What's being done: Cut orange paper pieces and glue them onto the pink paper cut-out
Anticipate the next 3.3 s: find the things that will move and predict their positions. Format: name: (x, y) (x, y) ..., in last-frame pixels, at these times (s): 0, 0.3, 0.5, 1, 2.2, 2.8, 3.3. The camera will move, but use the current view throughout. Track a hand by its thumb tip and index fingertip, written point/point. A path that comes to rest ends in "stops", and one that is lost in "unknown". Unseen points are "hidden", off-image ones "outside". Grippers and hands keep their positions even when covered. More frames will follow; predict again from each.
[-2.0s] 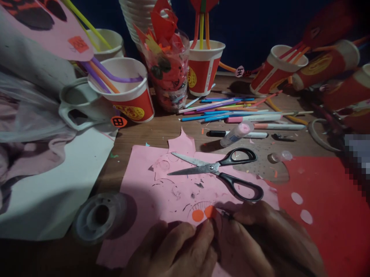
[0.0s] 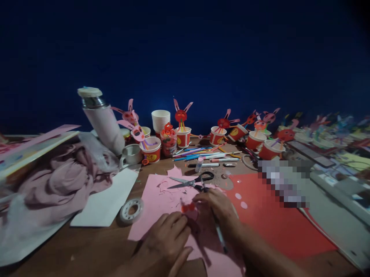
pink paper cut-out with two orange circles: (188, 209) (186, 209) (192, 205) (188, 205) (193, 215) (186, 197) (190, 200)
black pen: (215, 219) (206, 221) (221, 218) (211, 214) (210, 218) (223, 204) (220, 210)
left hand: (190, 246)/(193, 233) (190, 242)/(194, 229) (189, 241)/(197, 234) (172, 203)/(176, 212) (181, 201)/(185, 205) (181, 195)/(174, 203) (185, 200)/(179, 208)
right hand: (203, 204)/(196, 202) (198, 213)/(191, 207) (207, 205)/(200, 199) (197, 216)/(196, 195) (199, 214)/(194, 198) (206, 189)/(205, 182) (199, 197)/(200, 190)

